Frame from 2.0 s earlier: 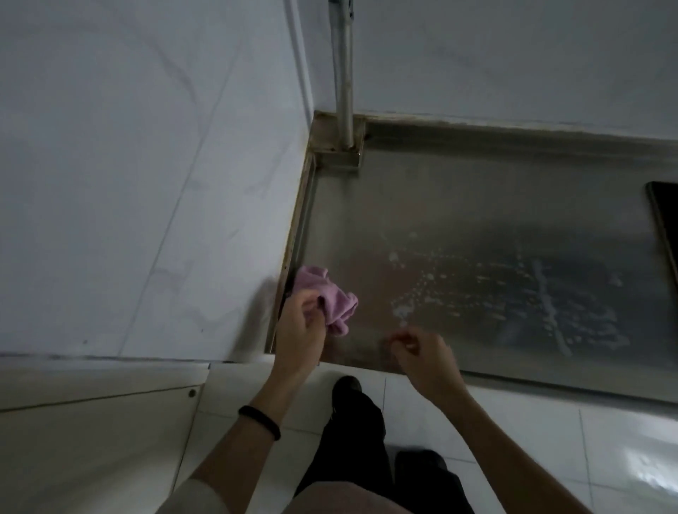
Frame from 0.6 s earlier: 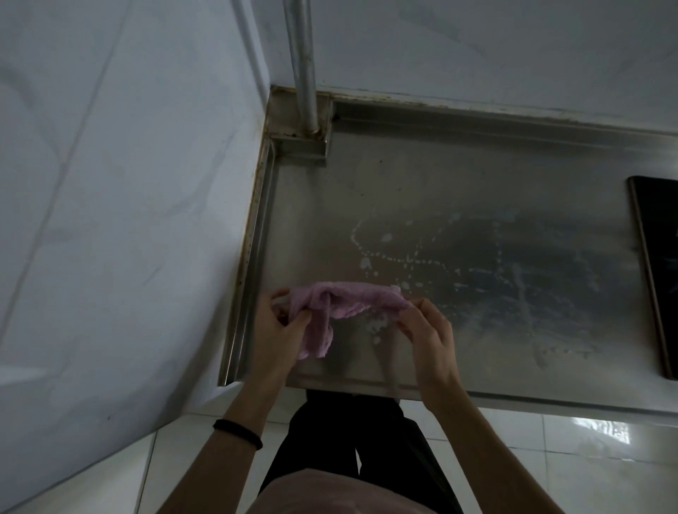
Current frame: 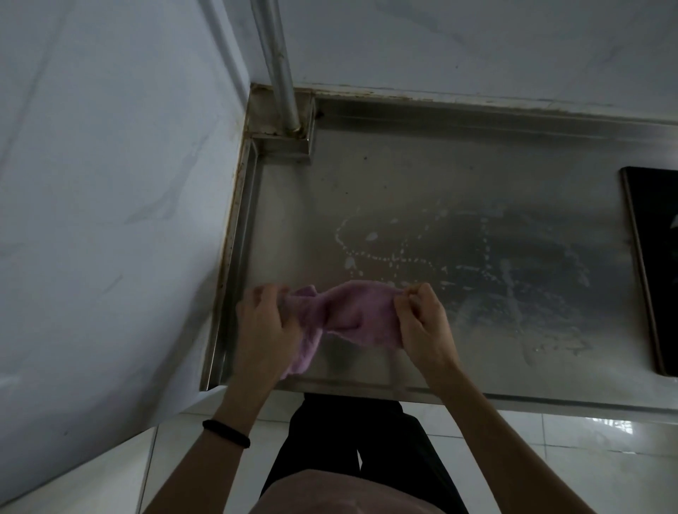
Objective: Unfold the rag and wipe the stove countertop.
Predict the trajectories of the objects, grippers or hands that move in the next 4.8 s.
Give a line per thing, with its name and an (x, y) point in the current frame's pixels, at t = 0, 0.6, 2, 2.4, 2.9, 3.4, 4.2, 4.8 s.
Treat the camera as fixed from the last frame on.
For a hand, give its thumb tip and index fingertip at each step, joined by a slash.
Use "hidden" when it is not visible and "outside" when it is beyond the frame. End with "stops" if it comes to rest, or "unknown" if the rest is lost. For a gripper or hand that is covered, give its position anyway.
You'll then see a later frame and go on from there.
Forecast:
pink and grey rag: (341, 316) (329, 336) (371, 313) (361, 298) (363, 302) (365, 305) (369, 310) (371, 328)
left hand: (296, 306)/(289, 289) (350, 303)/(363, 315) (315, 260)/(312, 269) (292, 268)/(288, 252) (311, 351)/(304, 356) (309, 352)/(302, 351) (306, 364)/(304, 359) (297, 406)/(302, 383)
right hand: (401, 297)/(400, 305) (373, 306)/(360, 305) (448, 270)/(435, 269) (436, 271)/(431, 265) (422, 324)/(423, 320) (427, 342)/(421, 329) (436, 326)/(443, 332) (437, 399)/(435, 404)

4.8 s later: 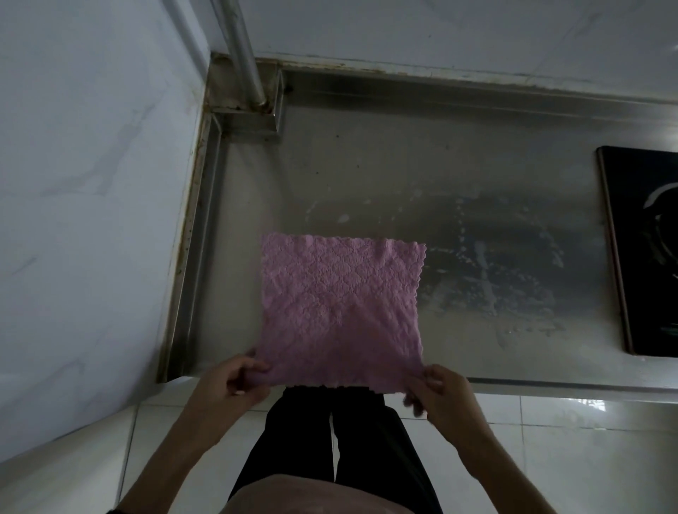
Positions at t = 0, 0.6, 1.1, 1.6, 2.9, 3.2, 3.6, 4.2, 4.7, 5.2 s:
pink and grey rag: (341, 313) (344, 285) (347, 282) (374, 277) (261, 170) (271, 233) (318, 284) (332, 125) (353, 302) (374, 125)
left hand: (264, 395)/(268, 372) (267, 259)/(270, 263) (260, 312)/(263, 294) (233, 327)/(234, 295) (227, 287)/(215, 250) (230, 276)/(220, 244) (264, 232)/(249, 200) (276, 212)/(263, 180) stops
right hand: (408, 384)/(406, 389) (420, 266)/(418, 268) (286, 304)/(292, 286) (399, 282)/(399, 288) (229, 189)/(227, 158) (231, 251)/(236, 211) (278, 307)/(279, 268) (302, 129)/(308, 102) (317, 318)/(323, 278) (345, 129)/(353, 102)

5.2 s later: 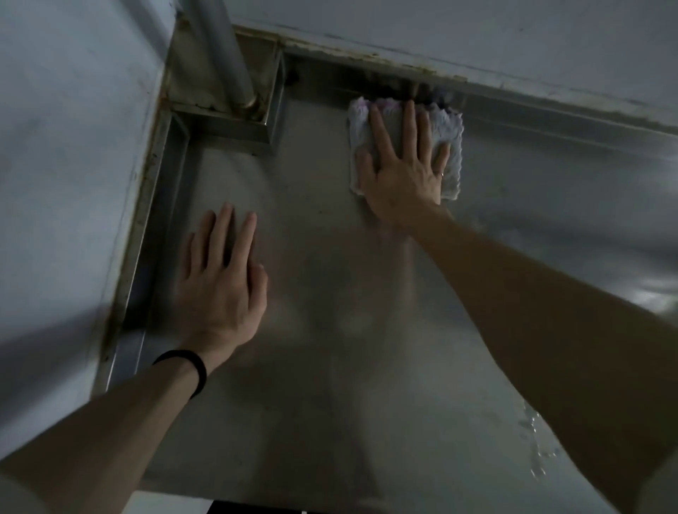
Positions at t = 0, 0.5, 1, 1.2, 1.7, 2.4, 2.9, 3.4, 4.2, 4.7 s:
pink and grey rag: (406, 148) (378, 416) (460, 158) (459, 179) (416, 428) (494, 449) (525, 178) (487, 450) (545, 237) (528, 455)
left hand: (257, 264)/(244, 213) (258, 264)/(244, 215) (256, 263)/(242, 215) (257, 262)/(245, 215) (258, 265)/(244, 215) (395, 285)/(401, 237) (395, 285)/(401, 236) (395, 287)/(402, 236) (394, 285)/(401, 235) (408, 287)/(405, 237)
right hand: (365, 150)/(380, 110) (328, 442)/(342, 380) (418, 160)/(432, 119) (416, 180)/(432, 138) (364, 438)/(388, 383) (441, 454)/(460, 399) (486, 176)/(502, 137) (435, 465)/(457, 406) (506, 238)/(526, 199) (478, 462)/(502, 413)

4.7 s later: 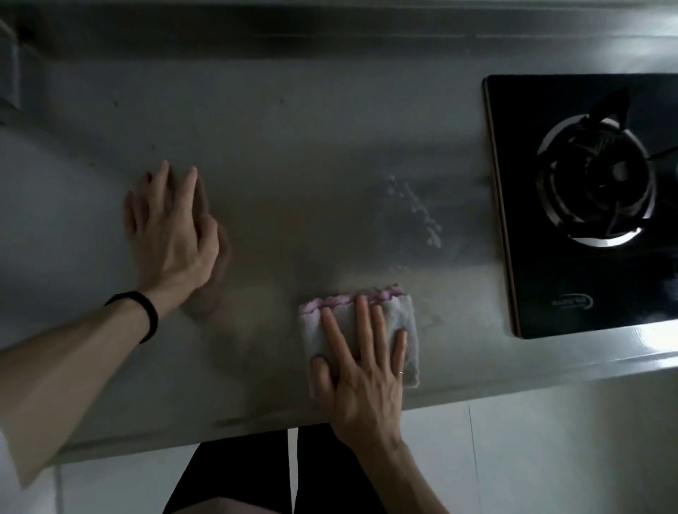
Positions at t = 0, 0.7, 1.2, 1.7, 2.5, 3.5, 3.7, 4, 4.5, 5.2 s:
pink and grey rag: (359, 342) (432, 271) (413, 249) (401, 211) (463, 76) (425, 229) (372, 308) (473, 273) (475, 349) (639, 347)
left hand: (202, 216)/(187, 168) (303, 211)/(292, 162) (300, 210)/(292, 160) (302, 212)/(290, 161) (305, 211)/(286, 164) (303, 212)/(291, 163) (303, 211)/(291, 164) (303, 211)/(290, 165) (420, 225)/(412, 175) (441, 229)/(434, 183)
right hand: (318, 362)/(329, 311) (389, 283)/(402, 237) (369, 269)/(383, 221) (359, 232)/(365, 184) (435, 81)/(449, 40) (393, 235)/(417, 195) (337, 323)/(351, 275) (443, 279)/(464, 238) (445, 360)/(457, 317) (652, 354)/(652, 317)

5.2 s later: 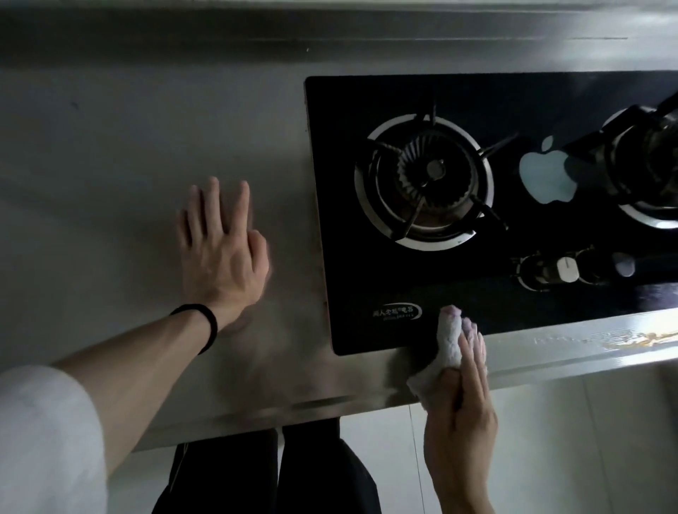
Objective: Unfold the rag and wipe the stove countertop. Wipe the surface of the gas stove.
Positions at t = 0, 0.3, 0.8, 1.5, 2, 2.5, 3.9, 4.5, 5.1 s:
pink and grey rag: (445, 360) (373, 318) (321, 212) (495, 283) (325, 233) (310, 104) (503, 248) (525, 137) (411, 91)
left hand: (251, 235)/(238, 185) (249, 232)/(236, 184) (250, 232)/(235, 183) (250, 232)/(236, 183) (248, 234)/(236, 186) (252, 237)/(235, 186) (262, 229)/(241, 184) (300, 208)/(292, 165) (297, 209)/(287, 162)
right hand: (454, 368)/(463, 325) (353, 343)/(370, 293) (305, 226)/(318, 179) (472, 283)/(510, 249) (307, 243)/(318, 197) (281, 99)/(314, 62) (477, 249)/(515, 215) (506, 139)/(506, 102) (417, 123)/(381, 84)

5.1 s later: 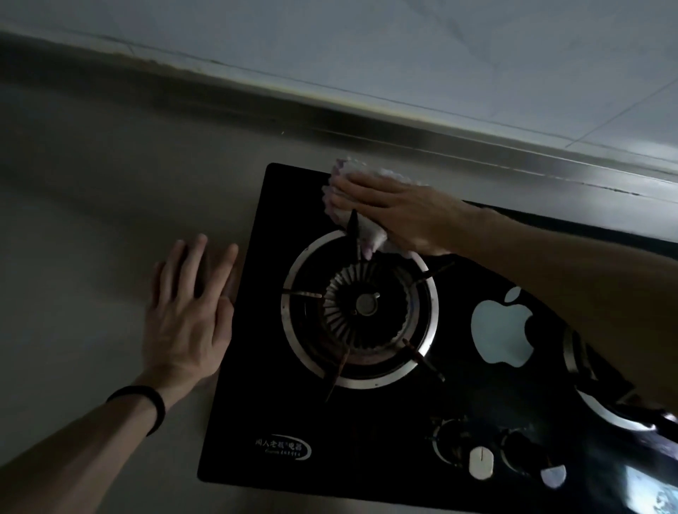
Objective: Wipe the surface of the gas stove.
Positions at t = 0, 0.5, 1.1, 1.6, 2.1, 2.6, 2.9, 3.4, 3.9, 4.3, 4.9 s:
pink and grey rag: (373, 207) (459, 227) (486, 365) (346, 448) outside outside outside outside outside outside outside
left hand: (218, 298)/(223, 247) (218, 297)/(223, 247) (221, 297)/(226, 249) (218, 314)/(208, 254) (295, 415)/(283, 358) (294, 415)/(283, 359) (295, 418)/(284, 360) (295, 415)/(283, 360) (395, 448)/(394, 394) (407, 435)/(404, 388) (405, 436)/(403, 389)
right hand: (372, 239)/(343, 191) (448, 245)/(430, 211) (459, 378)/(480, 324) (323, 502)/(322, 443) outside/(436, 479) outside/(325, 490) outside outside outside outside outside

